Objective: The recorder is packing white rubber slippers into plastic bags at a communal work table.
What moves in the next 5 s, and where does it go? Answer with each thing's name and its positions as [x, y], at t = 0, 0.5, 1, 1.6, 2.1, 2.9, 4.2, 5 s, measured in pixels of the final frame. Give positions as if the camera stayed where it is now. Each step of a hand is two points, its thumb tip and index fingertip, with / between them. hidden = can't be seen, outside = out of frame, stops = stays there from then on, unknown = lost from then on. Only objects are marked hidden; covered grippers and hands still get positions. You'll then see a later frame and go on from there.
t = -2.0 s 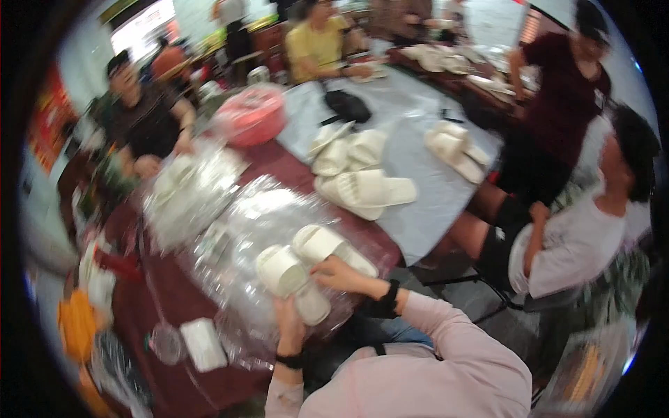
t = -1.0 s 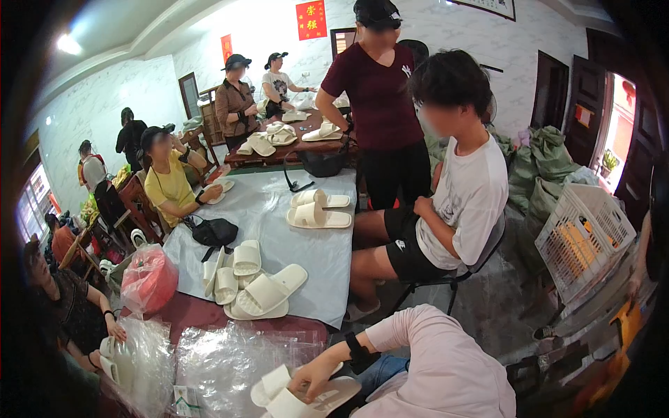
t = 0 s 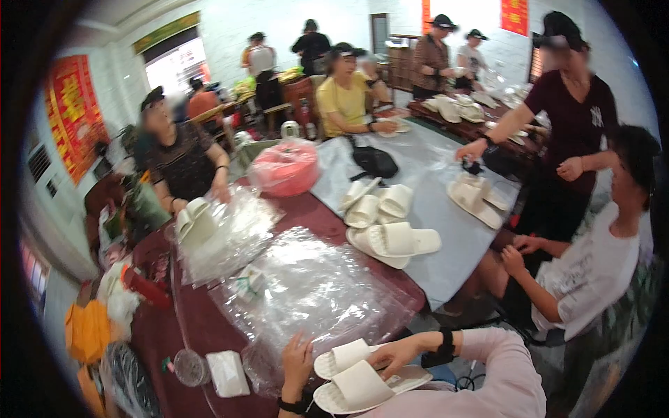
pair of white rubber slippers: [361, 378] [364, 345] [364, 334] [367, 333] [363, 340] [353, 339] [350, 357] [359, 373]
clear plastic bag: [314, 303] [295, 303] [304, 305] [301, 306] [300, 304] [300, 303] [312, 304] [318, 310]
left hand: [312, 346]/[312, 339] [297, 341]/[297, 332] [310, 346]/[310, 332] [322, 349]/[311, 333] [321, 354]/[312, 334] [324, 357]/[314, 338] [302, 360]/[287, 350] [289, 344]/[287, 344]
right hand: [380, 380]/[358, 376] [374, 366]/[370, 353] [364, 345]/[364, 339] [363, 347]/[365, 338] [360, 349]/[363, 340] [349, 354]/[353, 344] [360, 363]/[348, 352] [373, 375]/[383, 364]

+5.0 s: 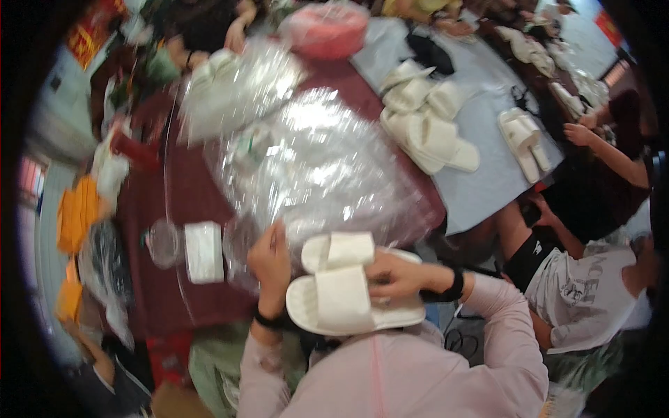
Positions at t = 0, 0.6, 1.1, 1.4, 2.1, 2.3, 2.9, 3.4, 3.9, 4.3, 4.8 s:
pair of white rubber slippers: [350, 285] [361, 268] [352, 233] [332, 221] [336, 184] [343, 190] [316, 195] stops
clear plastic bag: [324, 193] [320, 187] [324, 180] [321, 189] [321, 194] [324, 199] [317, 198] [317, 202] [320, 203] [318, 204] [319, 199]
left hand: [279, 227]/[277, 226] [285, 245]/[285, 235] [301, 248]/[295, 226] [319, 253]/[321, 230] [359, 298]/[379, 283] [320, 266]/[310, 236] [308, 234]/[313, 224] [311, 244]/[309, 227] [316, 251]/[312, 229] [307, 252]/[308, 231] [300, 236]/[321, 236]
right hand: [365, 293]/[380, 282] [372, 275]/[357, 265] [345, 247]/[343, 229] [322, 236]/[324, 218] [327, 202]/[335, 196] [333, 212]/[339, 202] [310, 215]/[310, 192] [331, 258]/[315, 231] [331, 252]/[318, 228] [355, 253]/[339, 222] [338, 239]/[335, 210]

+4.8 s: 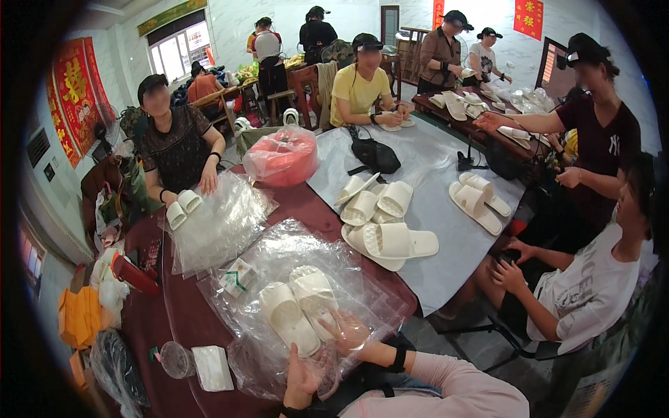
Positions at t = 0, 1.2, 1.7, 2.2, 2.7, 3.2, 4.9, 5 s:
pair of white rubber slippers: [303, 309] [302, 315] [302, 314] [299, 320] [295, 323] [298, 318] [268, 361] [274, 368]
clear plastic bag: [305, 311] [306, 321] [305, 319] [302, 322] [297, 327] [301, 322] [268, 367] [273, 375]
left hand: [295, 345]/[314, 342] [300, 352]/[309, 350] [301, 351]/[314, 345] [319, 346]/[335, 342] [326, 355]/[339, 350] [320, 359]/[324, 356] [317, 379]/[324, 389] [320, 374]/[325, 374]
right hand: [329, 341]/[321, 319] [388, 313]/[391, 307] [348, 339]/[336, 342] [331, 355]/[328, 341] [342, 365]/[330, 349] [329, 356]/[334, 351] [322, 359]/[309, 343] [325, 350]/[311, 334]

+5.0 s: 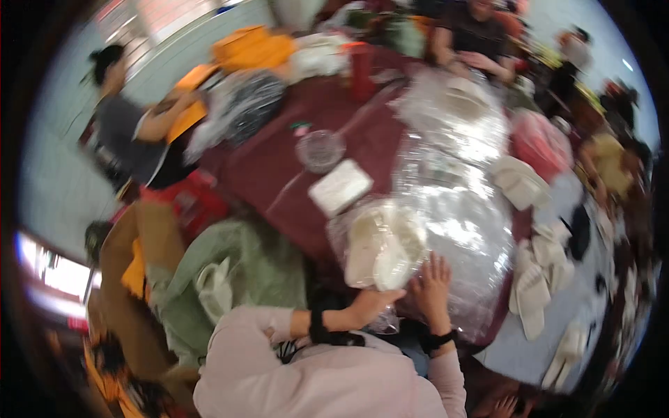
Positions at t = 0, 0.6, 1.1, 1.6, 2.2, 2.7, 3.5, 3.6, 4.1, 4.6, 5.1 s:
pair of white rubber slippers: [384, 245] [175, 261] [218, 273] [230, 258] [235, 247] [235, 247] hidden hidden hidden hidden hidden
clear plastic bag: [382, 249] [175, 265] [223, 274] [239, 256] [241, 243] [241, 243] hidden hidden hidden hidden hidden
left hand: [401, 291]/[399, 294] [228, 262]/[242, 268] [227, 259]/[243, 260] [221, 254]/[248, 258] [276, 282]/[264, 271] [298, 264]/[294, 257] [275, 234]/[277, 227] [270, 239]/[271, 230] [282, 253]/[283, 244] [268, 233]/[273, 226] [259, 223]/[263, 221]

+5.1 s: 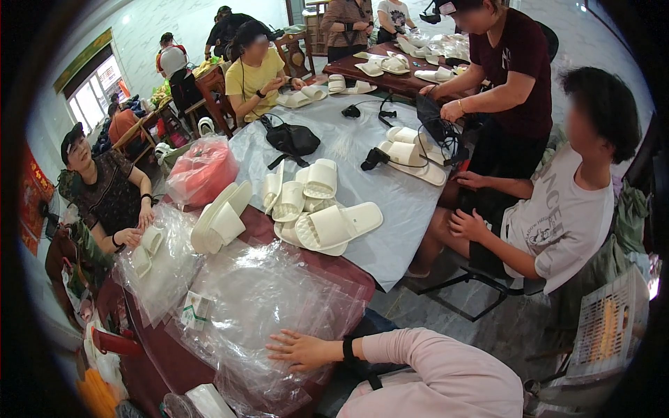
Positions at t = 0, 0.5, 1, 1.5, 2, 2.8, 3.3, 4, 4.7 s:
left hand: outside outside outside/[220, 417] [286, 371]/[265, 358] [292, 370]/[270, 359] stops

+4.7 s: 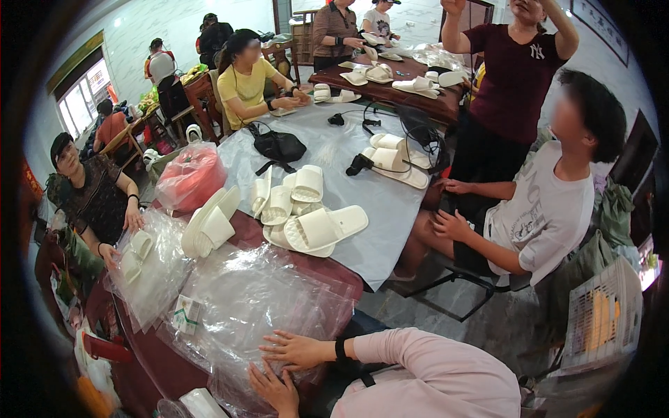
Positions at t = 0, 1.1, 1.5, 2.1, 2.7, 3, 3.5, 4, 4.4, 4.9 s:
pair of white rubber slippers: [319, 230] [314, 231] [322, 231] [301, 248] [295, 246] [290, 245] [287, 247] [289, 281] [277, 304] [279, 318]
left hand: [286, 371]/[262, 361] [291, 374]/[278, 358] [291, 375]/[277, 361] [290, 377]/[277, 363] [294, 370]/[281, 357] [294, 368]/[280, 354] [296, 370]/[281, 356] outside outside [283, 417]/[289, 413]
right hand: [285, 370]/[264, 355] [304, 260]/[309, 241] [322, 212]/[328, 193] [296, 246]/[297, 218] [290, 257]/[287, 247] [285, 251]/[282, 228] [284, 255]/[273, 245] [268, 270]/[269, 270] [259, 296]/[263, 300] [259, 315]/[263, 314]

